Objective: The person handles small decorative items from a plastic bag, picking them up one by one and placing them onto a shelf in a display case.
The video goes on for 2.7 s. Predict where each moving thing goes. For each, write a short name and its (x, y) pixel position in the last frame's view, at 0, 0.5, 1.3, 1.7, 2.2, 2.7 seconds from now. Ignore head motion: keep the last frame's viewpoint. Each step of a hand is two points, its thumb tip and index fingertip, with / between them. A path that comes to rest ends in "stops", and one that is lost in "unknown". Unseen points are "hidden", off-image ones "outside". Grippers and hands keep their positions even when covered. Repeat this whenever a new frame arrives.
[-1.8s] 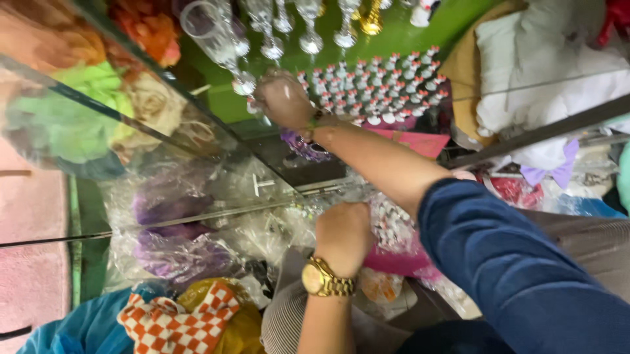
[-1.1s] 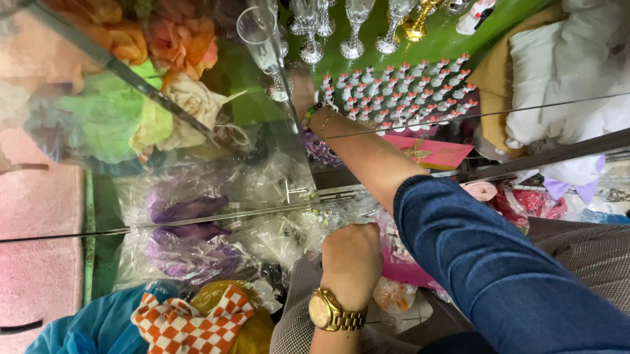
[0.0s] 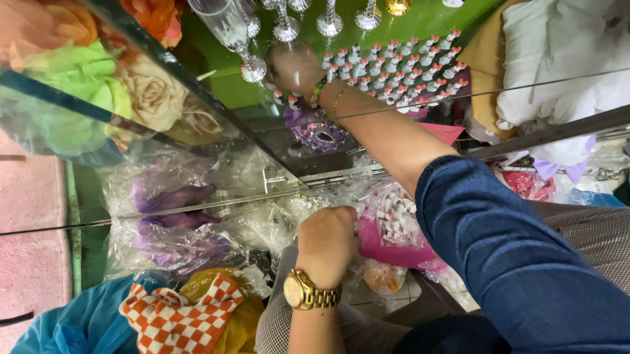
left hand: (347, 235)/(350, 235) (375, 230)/(354, 233) (364, 229)/(353, 224) (363, 229)/(354, 219) (364, 205)/(350, 217) (350, 199)/(349, 206)
right hand: (269, 78)/(275, 67) (325, 114)/(322, 105) (298, 97)/(305, 95) (296, 101)/(306, 99) (424, 177)/(423, 171) (464, 221)/(461, 220)

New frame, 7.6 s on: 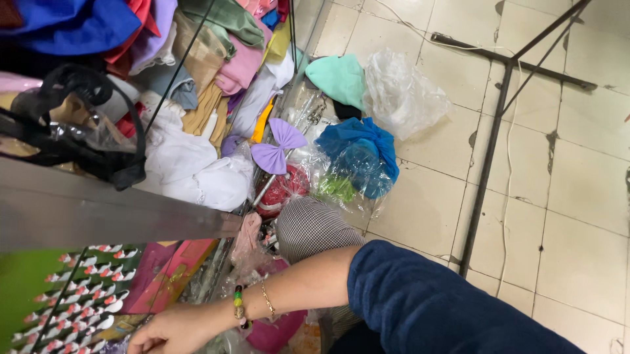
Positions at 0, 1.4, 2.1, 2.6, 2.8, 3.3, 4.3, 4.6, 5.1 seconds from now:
left hand: (138, 338)/(123, 327) outside outside outside outside outside outside outside outside
right hand: outside outside outside outside outside outside outside outside (155, 348)/outside

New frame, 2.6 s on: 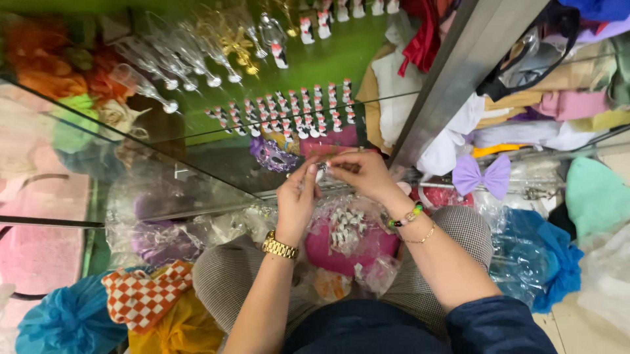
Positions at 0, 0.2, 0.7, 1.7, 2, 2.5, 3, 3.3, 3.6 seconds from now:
small bride-and-groom figurine: (322, 168) (336, 156) (289, 190) (254, 143) hidden hidden hidden (251, 131) (251, 131)
small clear plastic wrapper: (317, 174) (280, 179) hidden hidden hidden hidden hidden hidden hidden
left hand: (314, 167)/(318, 157) (272, 168)/(278, 158) (290, 200)/(289, 203) (305, 211)/(303, 218) (286, 203)/(289, 189) (328, 175)/(324, 156) (295, 181)/(290, 152) (318, 182)/(303, 153) (317, 179)/(313, 157)
right hand: (327, 173)/(327, 164) (350, 160)/(350, 151) (297, 189)/(290, 180) (255, 147)/(253, 145) (257, 156)/(259, 153) (329, 177)/(327, 179) (370, 209)/(374, 197) (320, 129)/(314, 120) (387, 18)/outside

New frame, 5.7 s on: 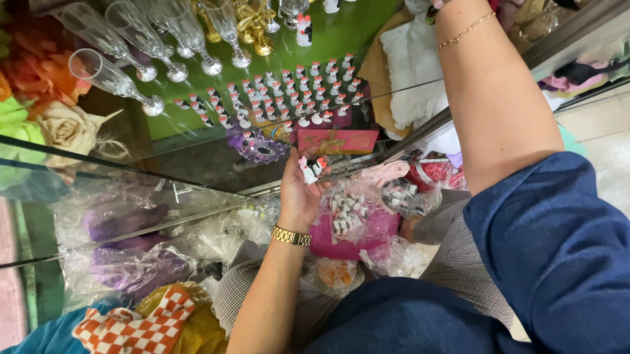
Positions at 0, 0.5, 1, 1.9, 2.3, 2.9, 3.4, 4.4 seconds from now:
bunch of bride-and-groom figurines: (312, 169) (311, 168) (324, 177) (344, 224) (347, 219) (357, 220) stops
bride-and-groom figurine: hidden hidden hidden hidden (324, 169) (281, 129) (277, 129) (291, 129)
left hand: (292, 150)/(315, 149) (293, 151)/(315, 150) (318, 164)/(327, 153) (337, 197)/(351, 203) (344, 202)/(354, 204) (356, 200)/(364, 200) (355, 198)/(364, 199) (352, 197)/(362, 199)

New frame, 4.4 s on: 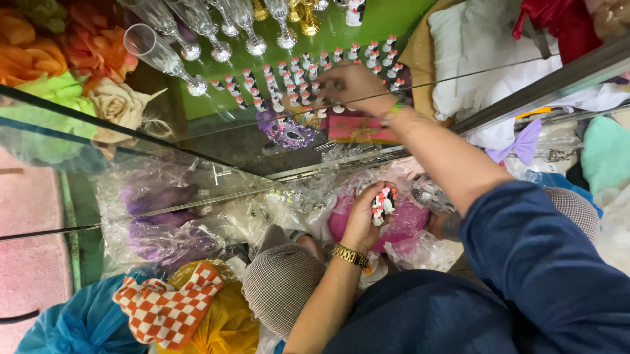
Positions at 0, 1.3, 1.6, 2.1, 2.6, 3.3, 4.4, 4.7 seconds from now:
left hand: (383, 184)/(393, 187) (385, 184)/(393, 184) (384, 184)/(393, 185) (384, 184)/(393, 185) (385, 185)/(393, 185) (384, 183)/(394, 184) (372, 177)/(381, 180) (375, 180)/(384, 180)
right hand: (320, 96)/(315, 84) (372, 103)/(376, 89) (366, 101)/(372, 95) (351, 104)/(362, 98) (352, 101)/(363, 98) (335, 104)/(340, 100) unknown

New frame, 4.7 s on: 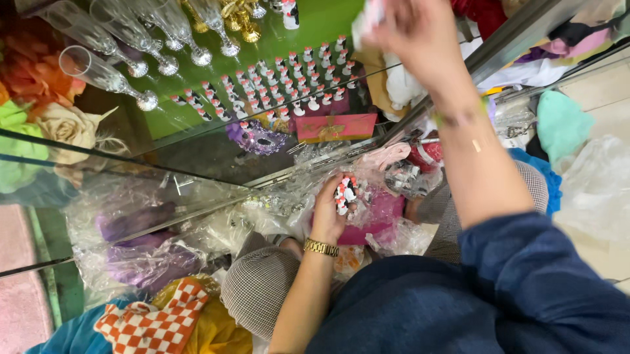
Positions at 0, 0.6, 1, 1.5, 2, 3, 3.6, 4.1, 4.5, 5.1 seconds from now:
bunch of bride-and-groom figurines: (345, 195) (346, 197) (347, 196) (348, 195) (349, 196) (354, 194) (351, 194) (348, 193) (296, 189) (266, 180)
left hand: (342, 175)/(350, 174) (344, 176)/(353, 177) (344, 175)/(354, 176) (346, 176)/(355, 175) (348, 178)/(355, 176) (349, 176)/(358, 177) (348, 177)/(358, 176) (344, 174)/(353, 175) (288, 167)/(301, 165) (252, 160)/(266, 155)

